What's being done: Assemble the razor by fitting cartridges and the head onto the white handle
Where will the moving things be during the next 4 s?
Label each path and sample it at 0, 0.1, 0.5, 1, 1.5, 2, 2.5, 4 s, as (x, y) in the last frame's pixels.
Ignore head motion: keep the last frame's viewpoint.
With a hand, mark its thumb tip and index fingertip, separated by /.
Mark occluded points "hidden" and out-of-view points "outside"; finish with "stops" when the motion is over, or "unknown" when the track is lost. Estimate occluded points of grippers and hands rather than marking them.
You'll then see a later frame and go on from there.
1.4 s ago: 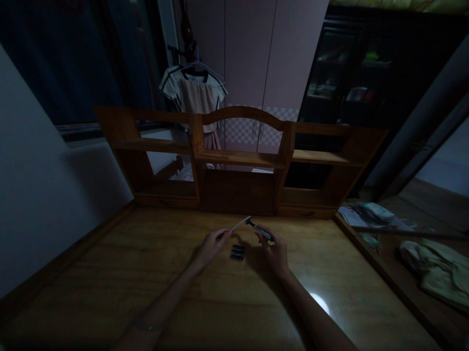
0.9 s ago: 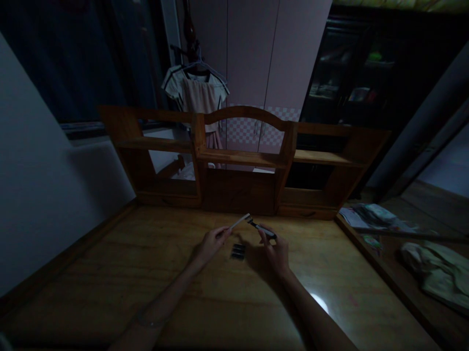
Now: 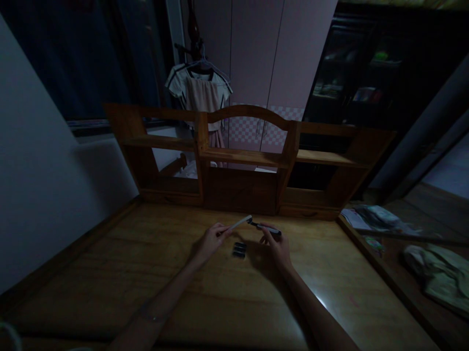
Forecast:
left hand: (231, 230)/(234, 228) (231, 231)/(234, 228) (231, 231)/(235, 228) (231, 230)/(234, 227) (232, 231)/(235, 227) (232, 232)/(236, 226) (233, 233)/(238, 229) (235, 236)/(235, 244)

